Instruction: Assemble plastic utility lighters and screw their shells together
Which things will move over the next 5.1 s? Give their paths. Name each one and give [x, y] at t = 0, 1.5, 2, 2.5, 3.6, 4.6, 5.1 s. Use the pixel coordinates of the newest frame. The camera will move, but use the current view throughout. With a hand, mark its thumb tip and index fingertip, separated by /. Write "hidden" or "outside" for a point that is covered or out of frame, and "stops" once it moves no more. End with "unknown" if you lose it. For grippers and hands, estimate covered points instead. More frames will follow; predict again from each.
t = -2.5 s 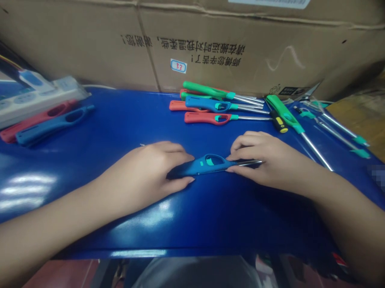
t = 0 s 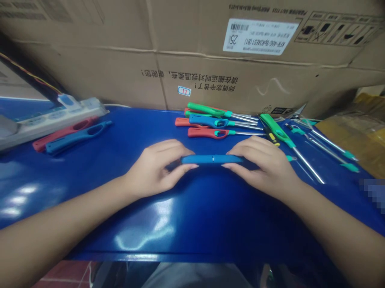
blue utility lighter: [218, 159] [220, 172] [218, 167] [207, 155] [216, 161] [225, 166] [226, 175]
left hand: [196, 167]/[195, 160] [202, 184]/[201, 176] [197, 177]/[200, 170] [189, 163]/[193, 158] [201, 173]/[195, 176] [196, 172]/[199, 160] [199, 186]/[203, 171]
right hand: [226, 164]/[227, 159] [231, 179]/[227, 174] [232, 171]/[228, 162] [252, 154]/[252, 154] [233, 164]/[232, 159] [246, 167]/[244, 165] [270, 134]/[273, 132]

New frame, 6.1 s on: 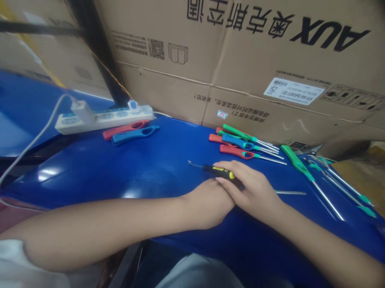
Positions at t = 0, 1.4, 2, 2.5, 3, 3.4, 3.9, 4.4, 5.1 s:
blue utility lighter: [259, 190] [261, 190] [269, 189] [269, 189] [269, 189] [269, 189] [269, 189] [264, 185] [266, 197]
black and yellow screwdriver: [217, 170] [287, 153] [292, 157] [292, 161] [295, 162] [294, 163] [327, 180] [332, 173] [328, 176]
small silver screw: [189, 162] [233, 148] [238, 150] [230, 162] [231, 166] [229, 170] [238, 202] [243, 197] [242, 192]
left hand: [228, 206]/[237, 198] [222, 189]/[234, 177] [224, 193]/[212, 152] [245, 171]/[245, 163] [242, 169]/[241, 168] [243, 173]/[244, 172] [246, 204]/[247, 206] [250, 211]/[249, 196] [245, 209]/[249, 190]
right hand: [221, 178]/[214, 167] [300, 148]/[295, 156] [299, 150]/[304, 165] [294, 154]/[299, 170] [297, 154]/[301, 169] [297, 155]/[294, 161] [308, 182]/[302, 174] [293, 183]/[327, 164] [289, 181]/[319, 162]

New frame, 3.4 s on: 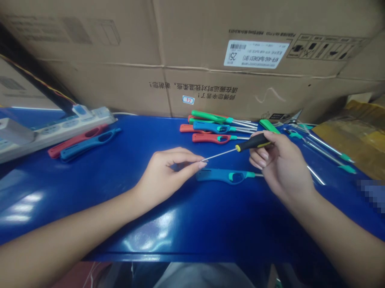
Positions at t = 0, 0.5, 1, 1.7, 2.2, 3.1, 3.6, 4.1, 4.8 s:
blue utility lighter: [233, 176] [233, 176] [228, 174] [235, 185] stops
black and yellow screwdriver: [248, 144] [258, 168] [255, 160] [255, 162] [252, 166] stops
small silver screw: [202, 161] [214, 194] [213, 189] [213, 185] [214, 188] stops
left hand: [205, 165]/[206, 163] [215, 197]/[217, 199] [219, 205]/[219, 187] [217, 202]/[222, 180] [218, 204]/[222, 182] stops
right hand: [261, 131]/[257, 139] [265, 165]/[257, 156] [247, 169]/[276, 140] [245, 167]/[265, 139] [241, 171]/[252, 151] [240, 170]/[249, 153] [240, 171]/[249, 156] [239, 175]/[256, 148] [239, 174]/[250, 152]

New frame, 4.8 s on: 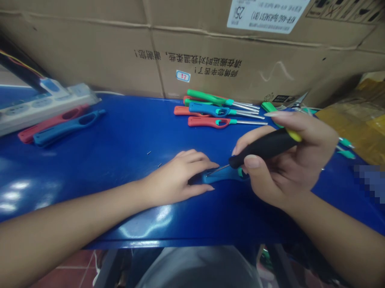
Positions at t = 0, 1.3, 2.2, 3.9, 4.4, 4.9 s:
black and yellow screwdriver: [259, 150] [222, 134] [240, 151] [238, 149] [249, 164] [236, 146]
small silver screw: [208, 175] [200, 178] [207, 182] [210, 183] hidden hidden
left hand: [214, 190]/[219, 170] [210, 188]/[219, 173] [215, 191]/[213, 180] stops
right hand: [242, 158]/[261, 127] [219, 148]/[203, 111] [225, 164]/[218, 129] [235, 160]/[224, 128] [255, 157]/[226, 133] [252, 144]/[221, 119]

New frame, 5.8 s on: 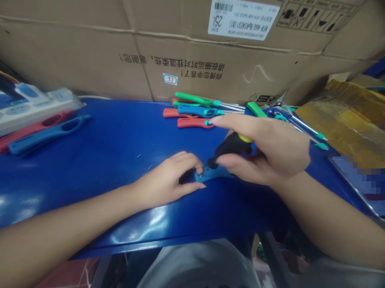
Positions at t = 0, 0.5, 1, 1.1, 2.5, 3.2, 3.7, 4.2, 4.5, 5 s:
black and yellow screwdriver: [219, 145] [221, 147] [229, 149] [219, 141] [216, 146] [215, 151] [212, 151] [211, 152] [214, 156] [210, 156]

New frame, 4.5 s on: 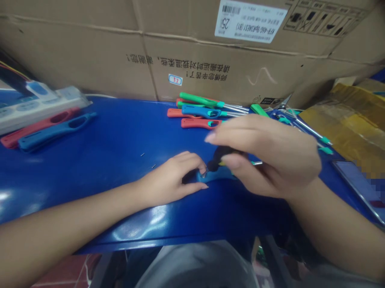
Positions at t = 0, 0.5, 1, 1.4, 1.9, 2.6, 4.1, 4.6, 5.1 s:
blue utility lighter: [227, 173] [227, 174] [228, 172] [228, 171] [228, 172] [230, 171] [220, 84] [223, 90] [223, 91]
black and yellow screwdriver: [220, 157] [217, 157] [230, 164] [230, 157] [219, 150] [225, 167] [275, 122] [269, 122] [280, 126]
left hand: [207, 186]/[205, 177] [207, 187]/[204, 178] [207, 185]/[205, 177] [207, 186]/[204, 177] [207, 186]/[205, 177] [206, 185]/[207, 173] [197, 96]/[198, 88] [198, 100]/[198, 95] unknown
right hand: [221, 157]/[204, 145] [225, 159]/[201, 144] [211, 173]/[203, 154] [212, 171]/[199, 144] [226, 158]/[198, 137] [208, 174]/[201, 173] [266, 125]/[266, 122] [255, 125]/[253, 124] [213, 169]/[209, 171]

